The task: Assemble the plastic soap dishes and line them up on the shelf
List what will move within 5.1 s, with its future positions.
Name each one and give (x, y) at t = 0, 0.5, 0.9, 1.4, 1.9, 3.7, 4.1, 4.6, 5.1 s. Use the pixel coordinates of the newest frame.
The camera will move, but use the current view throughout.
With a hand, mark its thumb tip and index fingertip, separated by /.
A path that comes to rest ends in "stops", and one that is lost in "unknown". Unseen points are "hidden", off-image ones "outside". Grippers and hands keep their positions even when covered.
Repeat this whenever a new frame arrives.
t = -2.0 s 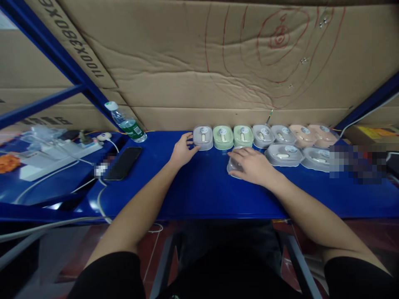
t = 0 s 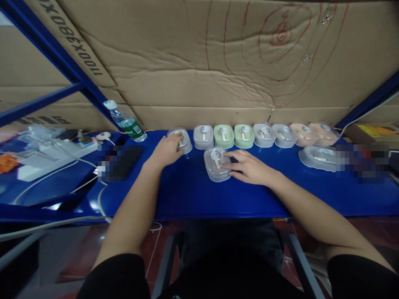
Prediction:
clear soap dish lid: (179, 140) (185, 135) (183, 135) (183, 135) (182, 135) (221, 147) (151, 123) (153, 129) (155, 137)
purple slotted soap dish body: (180, 143) (185, 138) (183, 138) (183, 138) (182, 138) (220, 168) stops
clear soap dish lid: (218, 162) (209, 163) (211, 164) (229, 167) (262, 162) (280, 157) stops
purple slotted soap dish body: (218, 165) (209, 166) (211, 168) (229, 171) (262, 165) (280, 160) stops
left hand: (181, 151)/(185, 138) (185, 145)/(187, 130) (215, 165)/(216, 156) (209, 152)/(208, 144) (189, 144)/(178, 133) (212, 155)/(211, 145) (148, 131)/(144, 127) unknown
right hand: (229, 174)/(218, 167) (227, 179)/(214, 162) (227, 179)/(218, 157) (229, 179)/(229, 162) (236, 172)/(248, 173) (237, 155)/(239, 132) (225, 180)/(219, 157) (227, 181)/(220, 158) (226, 182)/(220, 154)

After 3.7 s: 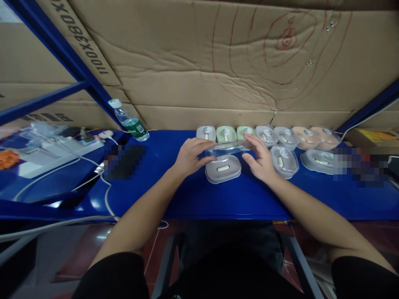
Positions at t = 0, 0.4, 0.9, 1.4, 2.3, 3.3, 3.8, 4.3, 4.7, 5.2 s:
clear soap dish lid: (226, 148) (154, 122) (156, 129) (158, 137) stops
purple slotted soap dish body: (223, 169) (222, 169) (223, 168) (223, 168) (225, 161) (209, 136) (180, 134) (186, 137) stops
left hand: (215, 155)/(214, 146) (151, 131)/(147, 127) unknown
right hand: (240, 156)/(243, 133) (227, 181)/(221, 158) (229, 182)/(222, 159) (228, 183)/(222, 155) (230, 177)/(231, 141) (228, 181)/(227, 146) (229, 184)/(222, 162) stops

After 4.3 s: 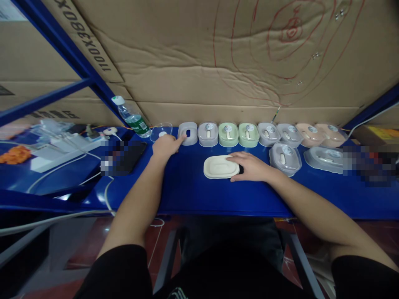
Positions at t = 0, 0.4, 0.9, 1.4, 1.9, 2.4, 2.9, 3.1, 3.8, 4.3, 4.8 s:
clear soap dish lid: (208, 132) (208, 132) (208, 132) (208, 132) (206, 155) (207, 158) (219, 164) (222, 164) (225, 158) stops
purple slotted soap dish body: (208, 135) (208, 135) (208, 135) (208, 135) (206, 159) (206, 163) (220, 167) (222, 167) (226, 161) stops
purple slotted soap dish body: (188, 134) (187, 132) (187, 132) (179, 132) stops
cream soap dish tray: (221, 167) (221, 167) (220, 167) (220, 168) (229, 141) (218, 131) (194, 133) (198, 137) (203, 136) (200, 135) (199, 135)
left hand: (185, 134)/(178, 146) (212, 148)/(209, 134) (202, 144)/(199, 131) (196, 144)/(197, 129) (204, 144)/(207, 137) (221, 159)/(213, 139) (193, 134)/(190, 130) (200, 140)/(196, 132) (206, 149)/(202, 144) (214, 153)/(209, 132) (221, 170)/(225, 147)
right hand: (230, 182)/(223, 160) (230, 182)/(224, 160) (231, 182)/(224, 160) (231, 182)/(225, 164) (234, 159)/(243, 145) (226, 163)/(235, 136) (218, 187)/(211, 166) (221, 187)/(214, 168) (227, 173)/(219, 161) (230, 171)/(222, 155) (230, 169)/(226, 155)

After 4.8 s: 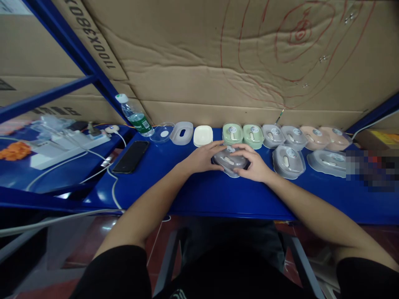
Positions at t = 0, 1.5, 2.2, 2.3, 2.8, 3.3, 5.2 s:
clear soap dish lid: (230, 158) (158, 133) (162, 131) stops
purple slotted soap dish body: (230, 162) (229, 161) (229, 161) (228, 160) (228, 160) (229, 159) (182, 129)
left hand: (223, 171)/(228, 148) (160, 124)/(151, 126) (167, 135)/(165, 137) (167, 135)/(164, 137) (170, 136)/(164, 134) (217, 169)/(219, 143) (173, 131)/(172, 126)
right hand: (233, 170)/(229, 156) (231, 170)/(226, 152) (229, 181)/(224, 158) stops

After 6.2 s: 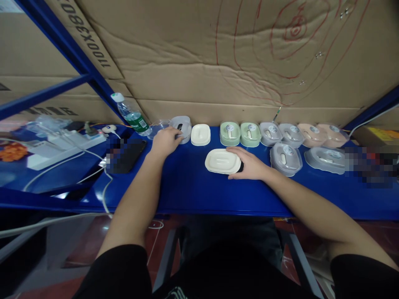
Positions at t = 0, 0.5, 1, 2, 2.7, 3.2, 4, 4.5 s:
cream soap dish tray: (223, 161) (223, 162) (222, 161) (222, 132) (200, 131) stops
clear soap dish lid: (286, 157) (286, 157) (286, 157) (286, 157) (286, 157) (285, 160) (229, 159) (230, 148)
purple slotted soap dish body: (286, 160) (286, 160) (286, 160) (286, 160) (286, 160) (285, 164) (229, 163) (228, 163)
left hand: (182, 139)/(183, 137) (181, 140)/(179, 137) (186, 137)/(182, 131) (214, 152)/(213, 152) (201, 144)/(203, 140) (200, 143)/(201, 140) (213, 148)/(215, 143) (218, 154)/(219, 148)
right hand: (228, 179)/(224, 150) (228, 179)/(224, 149) (228, 179)/(223, 150) (245, 143)/(248, 134) (236, 155)/(234, 152) (264, 150)/(276, 147) (235, 173)/(231, 150) (246, 148)/(244, 144)

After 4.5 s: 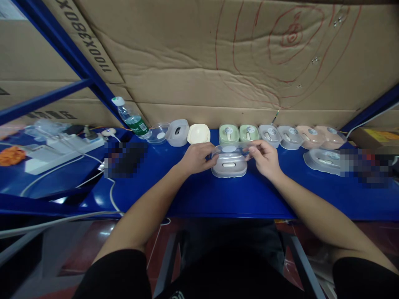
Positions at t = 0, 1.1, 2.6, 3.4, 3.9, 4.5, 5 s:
clear soap dish lid: (231, 150) (155, 120) (157, 130) stops
purple slotted soap dish body: (229, 165) (229, 165) (227, 161) (236, 151) (229, 139) (176, 127) (178, 128)
left hand: (218, 156)/(220, 151) (162, 129)/(153, 131) (221, 175)/(224, 149) (222, 161)/(222, 141) (214, 152)/(211, 149) (178, 136)/(170, 137) (184, 138)/(174, 133)
right hand: (246, 151)/(244, 147) (242, 151)/(241, 152) (232, 177)/(231, 144) (244, 148)/(246, 145) (255, 141)/(251, 135) (238, 159)/(237, 146) (237, 159)/(237, 146)

